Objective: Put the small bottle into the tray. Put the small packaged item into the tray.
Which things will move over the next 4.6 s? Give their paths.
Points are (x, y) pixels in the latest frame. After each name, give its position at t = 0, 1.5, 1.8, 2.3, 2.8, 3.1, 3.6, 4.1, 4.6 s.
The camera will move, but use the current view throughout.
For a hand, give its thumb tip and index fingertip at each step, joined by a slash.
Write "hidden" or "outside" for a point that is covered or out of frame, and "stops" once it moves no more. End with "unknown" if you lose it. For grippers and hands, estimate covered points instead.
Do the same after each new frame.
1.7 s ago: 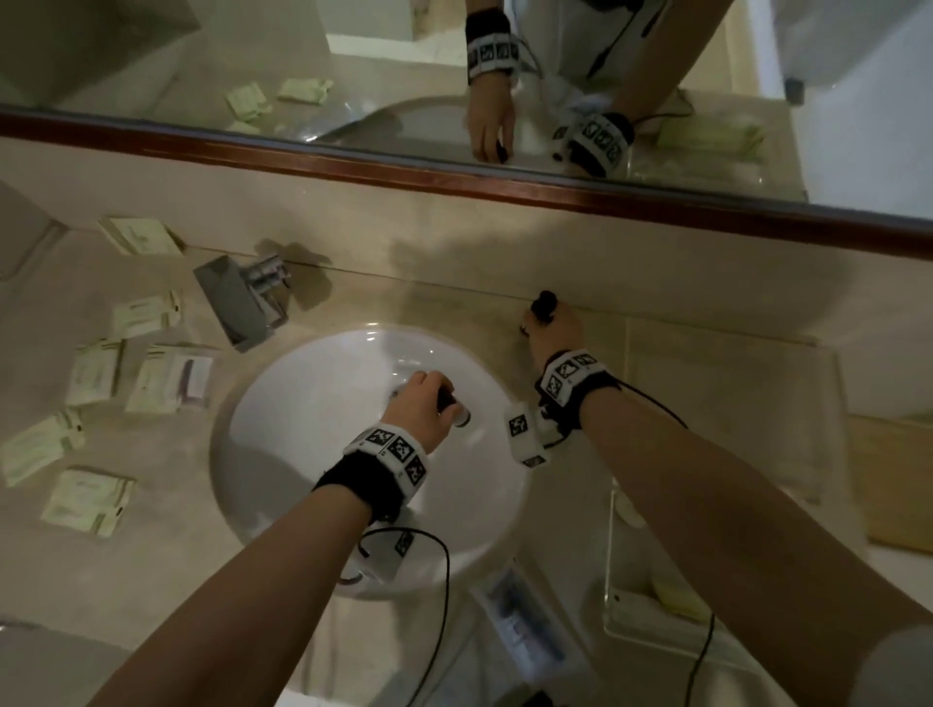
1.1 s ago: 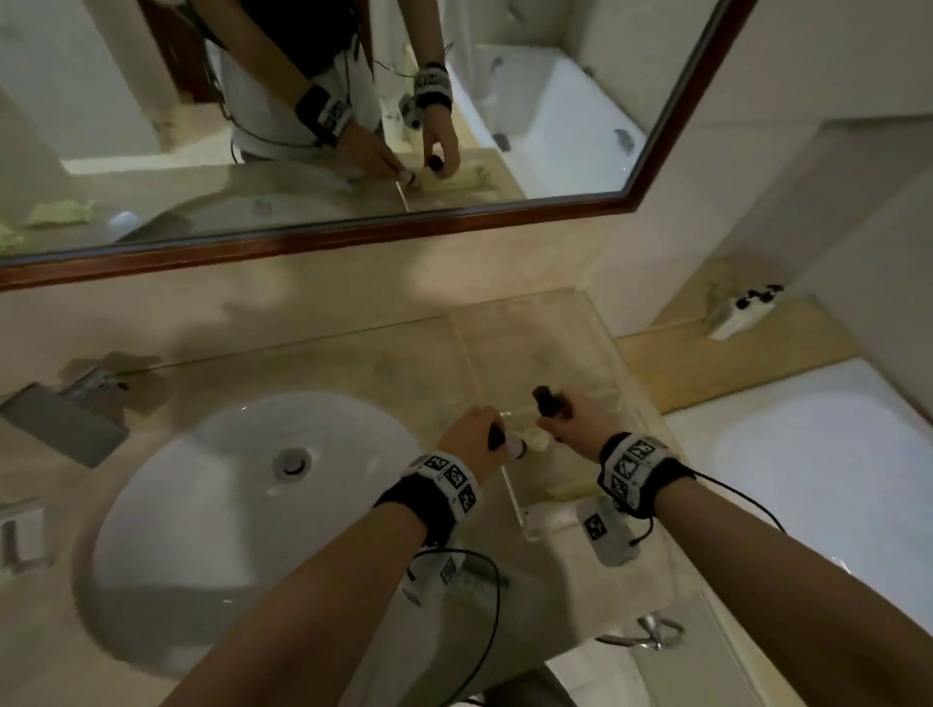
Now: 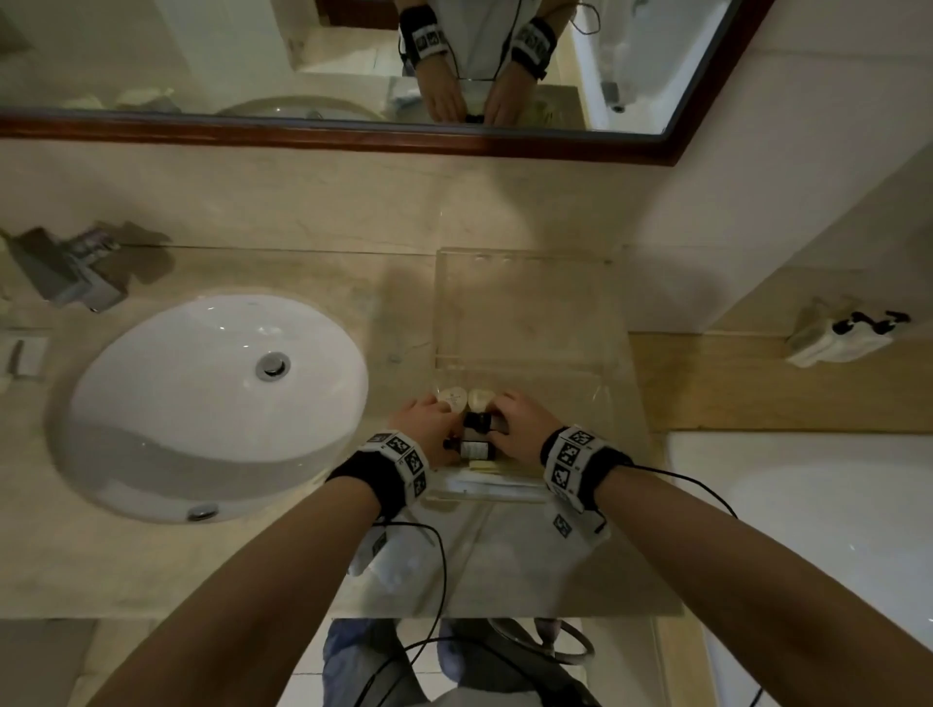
left hand: (462, 448)/(461, 427) (254, 395)/(261, 381) outside/(3, 411) outside outside outside outside outside outside
right hand: (488, 430)/(490, 416) (285, 364)/(284, 368) (48, 375)/(84, 389) outside/(4, 348) outside outside outside outside outside

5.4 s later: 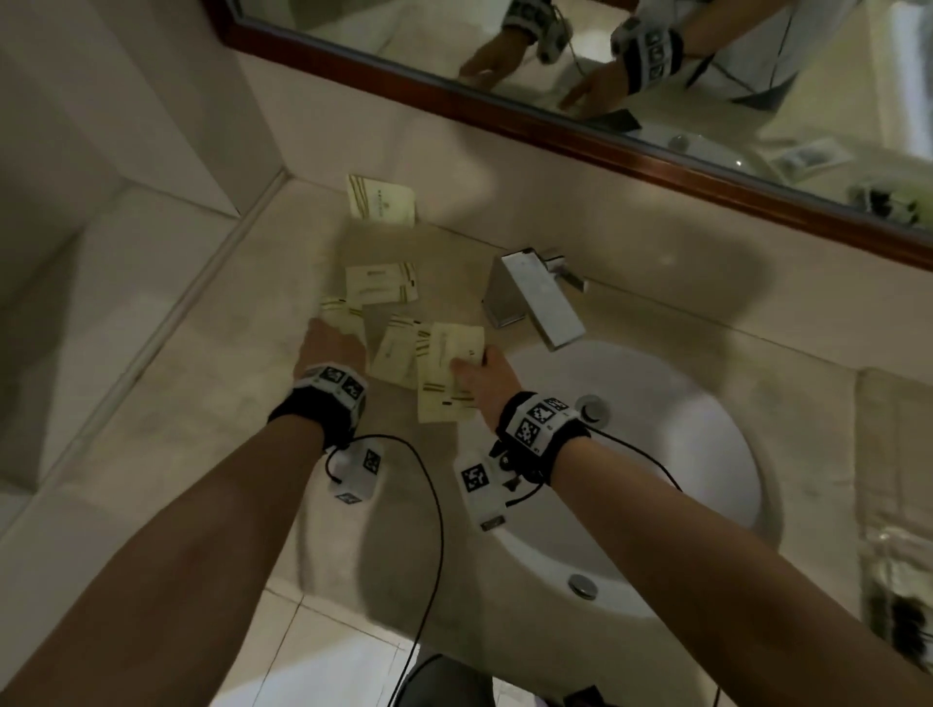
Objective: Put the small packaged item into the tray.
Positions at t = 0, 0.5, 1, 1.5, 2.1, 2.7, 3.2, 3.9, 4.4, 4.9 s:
pale yellow sachet: (453, 354) (478, 424) (646, 459) (901, 647) outside outside hidden hidden hidden hidden
pale yellow sachet: (443, 396) (451, 444) (603, 444) (837, 618) outside outside hidden hidden hidden hidden
pale yellow sachet: (343, 319) (431, 409) (603, 436) (844, 612) outside outside hidden hidden hidden hidden
pale yellow sachet: (398, 351) (398, 351) (398, 351) (398, 351) (398, 351) (398, 351) (398, 351) (398, 351) (406, 357) (428, 294)
left hand: (346, 338)/(317, 327) (423, 415)/(414, 418) (639, 467)/(588, 443) (846, 664)/(887, 558) outside outside (925, 602)/(909, 538) (415, 402)/(401, 403) (376, 289)/(367, 264) (387, 286)/(363, 267)
right hand: (453, 359)/(459, 353) (448, 426)/(444, 407) (607, 463)/(596, 449) (864, 583)/(834, 572) outside outside outside (455, 394)/(450, 385) (403, 366)/(420, 319) (417, 282)/(420, 282)

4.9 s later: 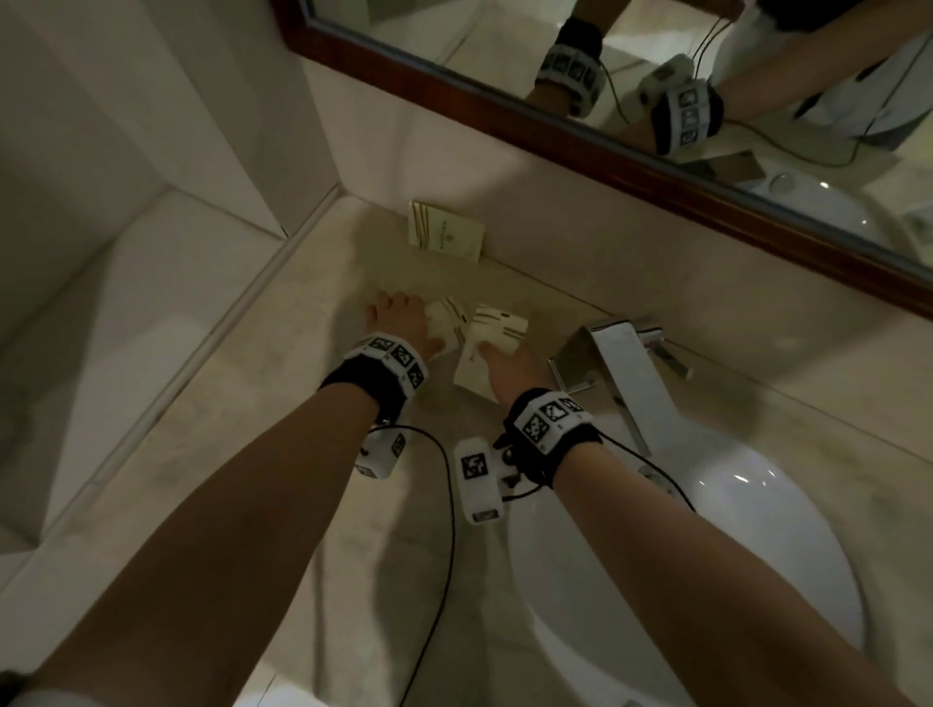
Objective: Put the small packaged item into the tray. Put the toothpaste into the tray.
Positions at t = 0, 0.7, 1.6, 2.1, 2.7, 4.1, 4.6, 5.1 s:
pale yellow sachet: (488, 350) (518, 341) (499, 428) (720, 626) outside outside stops
pale yellow sachet: (443, 325) (521, 330) (495, 405) (669, 561) outside hidden hidden hidden
pale yellow sachet: (446, 232) (448, 231) (443, 364) (700, 610) outside hidden hidden hidden
left hand: (441, 335)/(415, 307) (450, 243)/(400, 230) (450, 331)/(446, 328) (727, 598)/(711, 582) outside outside outside outside/(911, 695)
right hand: (479, 337)/(480, 334) (518, 325)/(530, 329) (503, 433)/(530, 396) (771, 656)/(750, 631) outside outside outside outside

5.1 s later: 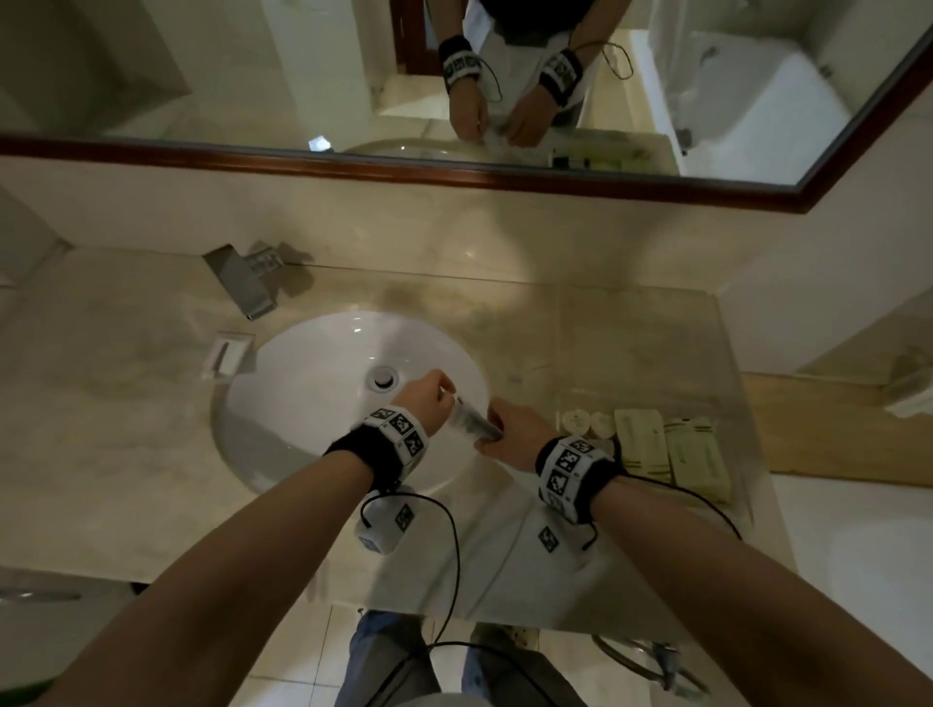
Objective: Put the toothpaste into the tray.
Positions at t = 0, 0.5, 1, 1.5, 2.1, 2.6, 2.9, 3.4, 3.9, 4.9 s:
small white clear-wrapped packet: (227, 356) (227, 356) (283, 368) (349, 383) (652, 439) (692, 448) (685, 449) (698, 456) (691, 450) hidden
toothpaste in translucent wrapper: (475, 423) (304, 372) (289, 357) (367, 366) (706, 424) (726, 406) (716, 404) (758, 407) (746, 387) (648, 411)
left hand: (442, 392)/(444, 389) (230, 364)/(217, 362) (237, 372)/(223, 345) (348, 385)/(337, 390) (634, 432)/(627, 437) (679, 447)/(665, 448) (679, 447)/(675, 430) (701, 467)/(701, 433) (696, 418)/(678, 404) (610, 413)/(602, 401)
right hand: (475, 440)/(492, 428) (316, 391)/(328, 383) (302, 380)/(316, 370) (381, 389)/(388, 383) (662, 437)/(670, 438) (715, 427)/(711, 415) (705, 430)/(709, 412) (729, 425)/(735, 416) (714, 401)/(713, 402) (662, 401)/(671, 392)

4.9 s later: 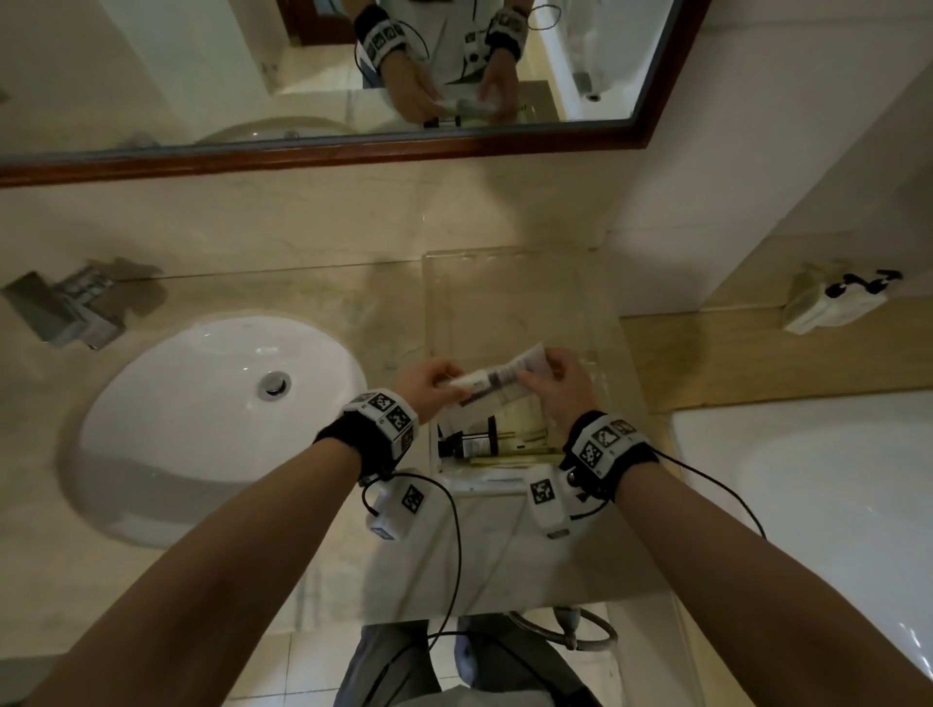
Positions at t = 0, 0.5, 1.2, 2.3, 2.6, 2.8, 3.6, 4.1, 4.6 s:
left hand: (468, 388)/(465, 376) (496, 384)/(489, 378) (480, 399)/(472, 369) (480, 412)/(491, 378) (459, 414)/(492, 379) (476, 413)/(484, 371) (502, 412)/(483, 367) (490, 407)/(480, 366) (468, 387)/(469, 353)
right hand: (519, 367)/(533, 354) (506, 381)/(518, 376) (523, 390)/(551, 375) (516, 404)/(508, 377) (515, 403)/(505, 380) (512, 399)/(516, 368) (507, 407)/(510, 370) (524, 397)/(515, 381) (530, 363)/(542, 357)

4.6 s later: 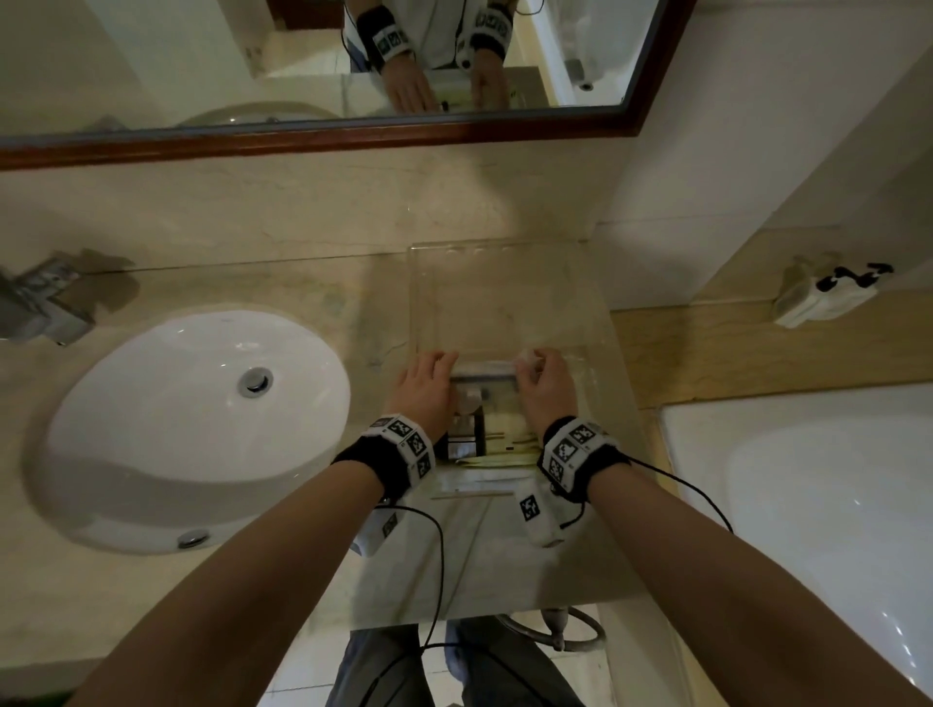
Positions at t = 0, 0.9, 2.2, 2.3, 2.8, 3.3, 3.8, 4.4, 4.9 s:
toothpaste in translucent wrapper: (485, 373) (480, 399) (481, 391) stops
long yellow packet: (496, 461) (496, 461) (496, 461) (496, 461) (547, 477) (540, 475) (527, 480) (518, 469) (522, 459)
left hand: (453, 384)/(454, 349) (458, 407)/(463, 368) (471, 442)/(462, 444) (479, 445)/(469, 444) (484, 453)/(495, 446) (481, 452)/(490, 445) (440, 466)/(437, 452) (440, 481)/(435, 468) (458, 471)/(456, 460)
right hand: (517, 360)/(530, 353) (493, 410)/(500, 368) (577, 417)/(573, 408) (567, 431)/(566, 430) (595, 469)/(586, 457) (582, 460)/(579, 456) (583, 485)/(584, 461) (578, 483)/(575, 469) (574, 470)/(576, 463)

